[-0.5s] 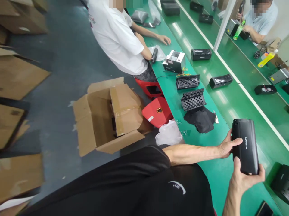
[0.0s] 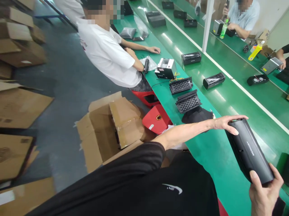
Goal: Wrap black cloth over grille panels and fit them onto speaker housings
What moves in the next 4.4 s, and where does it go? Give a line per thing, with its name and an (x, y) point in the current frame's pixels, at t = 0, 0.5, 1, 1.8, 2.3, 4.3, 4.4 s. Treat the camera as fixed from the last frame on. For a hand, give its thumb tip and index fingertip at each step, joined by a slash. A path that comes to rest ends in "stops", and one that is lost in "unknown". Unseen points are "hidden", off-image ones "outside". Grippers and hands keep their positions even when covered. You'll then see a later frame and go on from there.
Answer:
black grille panel lined with cloth: (238, 155) (254, 167) (244, 166) (230, 163) (224, 164) hidden hidden
black speaker housing: (250, 151) (264, 155) (248, 162) (241, 157) (236, 157) hidden hidden
left hand: (236, 135)/(249, 120) (235, 144)/(241, 147) (231, 152)/(236, 134) (228, 149)/(231, 136) (224, 149)/(225, 139) (195, 124)/(193, 125) (189, 117)/(187, 118)
right hand: (249, 170)/(271, 164) (239, 162)/(269, 153) (246, 178)/(269, 164) (245, 176)/(253, 168) (242, 175)/(245, 168) unknown

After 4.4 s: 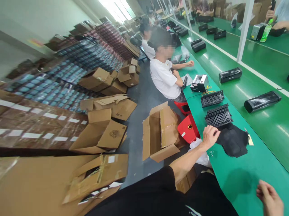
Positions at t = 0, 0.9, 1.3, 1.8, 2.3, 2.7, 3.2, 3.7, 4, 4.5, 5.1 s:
black perforated grille panel: (219, 117) (256, 188) (257, 185) (257, 185) (257, 185) (257, 185) (257, 185) (258, 184) (257, 184) (265, 194) outside
black cloth piece: hidden hidden (234, 138) (235, 140) (256, 164) outside (256, 196) (255, 185) (252, 180) (261, 192) outside
left hand: (219, 131)/(217, 132) (253, 174)/(252, 171) (220, 137)/(222, 137) (225, 138)/(226, 138) (225, 138)/(225, 136) (253, 162)/(250, 155) (254, 189)/(256, 189) (250, 176)/(251, 173) (244, 168)/(245, 158) (255, 171)/(248, 166) (265, 186)/(260, 174)

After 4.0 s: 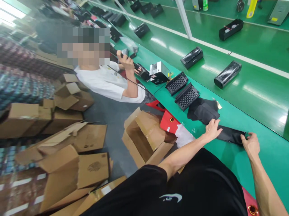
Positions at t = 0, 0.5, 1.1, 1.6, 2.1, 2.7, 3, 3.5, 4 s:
black perforated grille panel: (232, 136) (235, 139) (241, 148) (240, 151) (241, 154) (243, 153) (242, 152) (241, 151) (244, 153)
black cloth piece: (229, 135) (234, 139) (241, 147) (240, 150) (241, 153) (242, 152) (242, 151) (241, 151) (244, 153)
left hand: (222, 130)/(221, 122) (226, 128)/(222, 126) (229, 133)/(227, 127) (229, 131)/(227, 128) (230, 132)/(230, 129) (231, 139)/(231, 128) (230, 138)/(231, 128) (230, 134)/(229, 129) (231, 142)/(232, 132)
right hand: (241, 135)/(246, 134) (244, 136)/(248, 136) (256, 151)/(258, 151) (257, 157)/(260, 156) (251, 164)/(256, 147) (251, 161)/(260, 145) (251, 161)/(259, 146) (254, 156)/(255, 150) (247, 158)/(269, 147)

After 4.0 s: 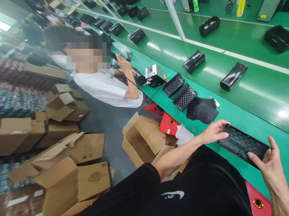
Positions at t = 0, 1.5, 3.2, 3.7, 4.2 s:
black speaker housing: (234, 77) (234, 77) hidden (273, 127) (225, 140)
black perforated grille panel: (244, 146) (242, 143) (211, 110) (227, 113) (239, 123)
black cloth piece: (244, 146) (242, 143) (211, 110) (227, 113) hidden
left hand: (231, 136)/(231, 126) (228, 128)/(230, 126) (203, 101)/(220, 106) (217, 105)/(238, 113) (239, 120)/(250, 122)
right hand: (248, 151)/(267, 138) (256, 147)/(261, 148) unknown

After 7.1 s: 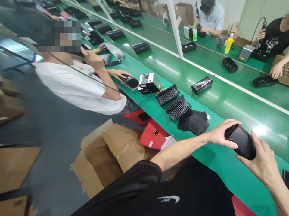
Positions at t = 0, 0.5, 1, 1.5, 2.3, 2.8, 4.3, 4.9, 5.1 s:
black speaker housing: (241, 142) (244, 143) (238, 144) (232, 153) (252, 123) hidden hidden hidden hidden
black perforated grille panel: hidden (236, 152) (232, 151) (230, 155) (254, 121) hidden hidden hidden hidden
black cloth piece: hidden hidden hidden hidden hidden (198, 122) (199, 125) (216, 134) (221, 134)
left hand: (238, 150)/(243, 123) (226, 138)/(229, 120) (226, 134)/(226, 123) (225, 137)/(220, 134) (213, 116)/(213, 116) (190, 124)/(192, 124) (202, 126)/(203, 131) (194, 125)/(195, 128) (194, 125)/(193, 126)
right hand: (242, 154)/(256, 133) (248, 164)/(266, 148) (251, 156)/(256, 148) (244, 156)/(245, 154) (264, 130)/(261, 129) (210, 130)/(212, 133) (205, 129)/(207, 134) (220, 131)/(222, 136) (225, 136)/(226, 139)

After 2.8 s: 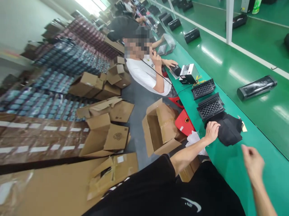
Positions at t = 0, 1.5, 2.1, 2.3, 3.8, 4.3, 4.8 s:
black cloth piece: (228, 128) (229, 132) (247, 152) (255, 157) (247, 162) (252, 171) (259, 181)
black perforated grille panel: (210, 108) (210, 108) (210, 108) (210, 108) (210, 108) (211, 105) (242, 140)
left hand: (218, 127)/(221, 127) (232, 135)/(231, 140) (223, 129)/(222, 131) (222, 129)/(221, 129) (212, 116)/(213, 114) (211, 112)/(212, 111) (235, 145)/(235, 143)
right hand: (242, 144)/(243, 148) (234, 141)/(236, 145) (256, 153)/(256, 157) (261, 162)/(261, 165) (247, 164)/(247, 163) unknown

